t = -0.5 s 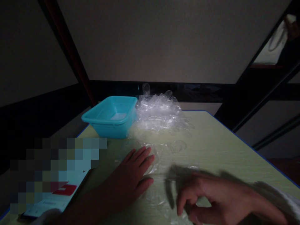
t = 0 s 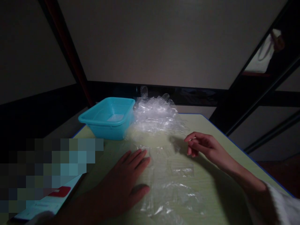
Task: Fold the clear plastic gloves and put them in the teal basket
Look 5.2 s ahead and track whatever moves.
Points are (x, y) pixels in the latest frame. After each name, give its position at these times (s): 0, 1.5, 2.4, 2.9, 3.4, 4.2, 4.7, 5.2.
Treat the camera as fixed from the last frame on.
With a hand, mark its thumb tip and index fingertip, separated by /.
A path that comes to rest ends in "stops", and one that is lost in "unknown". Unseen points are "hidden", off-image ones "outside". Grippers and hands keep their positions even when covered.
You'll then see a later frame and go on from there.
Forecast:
clear plastic glove: (163, 182) (161, 186) (152, 189) (154, 192) (152, 189) (150, 194) (153, 191) (155, 189)
left hand: (143, 187)/(152, 160) (143, 188)/(149, 155) (135, 166)/(141, 164) (136, 167)/(142, 168) (128, 157)/(133, 144) (129, 158)/(135, 149) (142, 176)/(150, 157) (147, 190)/(153, 159)
right hand: (185, 141)/(184, 143) (177, 157)/(175, 159) (168, 188)/(159, 179) (165, 202)/(154, 180) (169, 167)/(160, 148) (168, 183)/(155, 168) (166, 178)/(156, 163) (167, 167)/(160, 155)

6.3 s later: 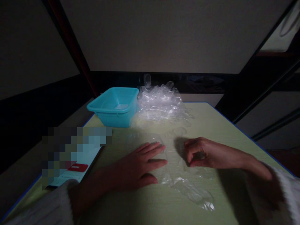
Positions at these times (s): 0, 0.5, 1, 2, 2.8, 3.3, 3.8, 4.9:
clear plastic glove: (170, 164) (171, 163) (171, 164) (168, 156) (168, 157) (167, 157) (168, 156) (167, 159)
left hand: (158, 183)/(168, 164) (158, 183)/(167, 169) (160, 190)/(170, 182) (170, 215)/(178, 185) outside/(183, 186) outside/(185, 191) outside/(181, 187) (161, 187)/(163, 174)
right hand: (187, 165)/(192, 170) (208, 198)/(206, 190) (215, 198)/(209, 209) (175, 146)/(174, 148) (176, 142)/(175, 143) (175, 143)/(174, 144) (180, 133)/(180, 133) (180, 138)/(174, 133)

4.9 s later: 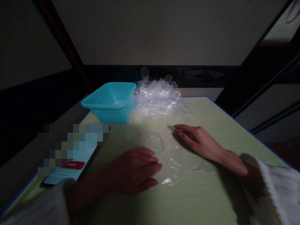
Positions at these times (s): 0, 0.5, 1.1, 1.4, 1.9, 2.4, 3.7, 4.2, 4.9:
clear plastic glove: (166, 155) (167, 159) (170, 165) (172, 167) (175, 169) (172, 173) stops
left hand: (159, 182)/(162, 170) (169, 217)/(173, 185) (172, 221)/(178, 189) outside/(176, 190) outside/(188, 206) (150, 151)/(154, 139) (156, 159)/(161, 149) (150, 149)/(153, 137) (152, 149)/(152, 132)
right hand: (179, 133)/(172, 128) (177, 137)/(168, 133) (183, 141)/(168, 133) (184, 142)/(168, 133) (177, 147)/(160, 134) (186, 132)/(173, 123) (173, 138)/(164, 124) (178, 132)/(171, 124) (179, 131)/(173, 125)

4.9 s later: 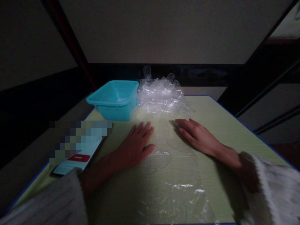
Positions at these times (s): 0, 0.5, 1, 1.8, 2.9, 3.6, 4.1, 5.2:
clear plastic glove: (171, 169) (171, 172) (170, 170) (168, 166) (176, 146) (169, 136) stops
left hand: (153, 146)/(154, 129) (159, 155)/(167, 151) (159, 155)/(166, 156) (161, 158)/(167, 161) (161, 145)/(163, 156) (160, 129)/(161, 140) (159, 137)/(155, 139) (162, 141)/(155, 131)
right hand: (180, 129)/(174, 123) (180, 183)/(185, 187) outside/(184, 224) (189, 201)/(188, 212) (182, 135)/(185, 139) (181, 132)/(181, 122) (181, 126)/(182, 120) (187, 147)/(178, 126)

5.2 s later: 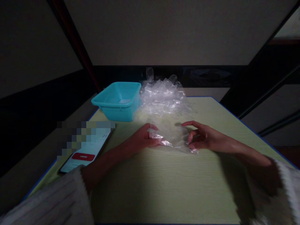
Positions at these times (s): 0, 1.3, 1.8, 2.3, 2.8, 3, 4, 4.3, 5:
left hand: (164, 142)/(157, 132) (154, 138)/(147, 119) (168, 171)/(174, 144) (168, 178)/(173, 148) (158, 147)/(157, 131) (159, 149)/(155, 131) (159, 149)/(163, 137) (166, 171)/(172, 149) (162, 158)/(168, 142)
right hand: (189, 148)/(180, 127) (184, 141)/(183, 128) (183, 135)/(180, 132) (182, 135)/(181, 135) (180, 136)/(176, 125) (178, 140)/(177, 125) (185, 144)/(178, 123) (184, 150)/(175, 128) (185, 154)/(174, 136)

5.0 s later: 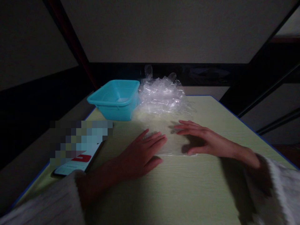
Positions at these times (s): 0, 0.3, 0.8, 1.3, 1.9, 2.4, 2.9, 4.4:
clear plastic glove: (170, 137) (166, 138) (166, 139) (167, 145) (167, 144) (167, 148) (165, 150) (170, 150)
left hand: (161, 159)/(168, 141) (151, 140)/(155, 132) (150, 139)/(153, 131) (150, 138)/(154, 127) (149, 136)/(153, 127) (153, 143)/(155, 129) (157, 152)/(158, 136) (161, 159)/(160, 136)
right hand: (185, 155)/(174, 135) (188, 150)/(178, 151) (182, 171)/(169, 166) (180, 182)/(166, 169) (182, 176)/(169, 171) (176, 178)/(162, 172) (166, 156)/(159, 136) (185, 166)/(170, 141)

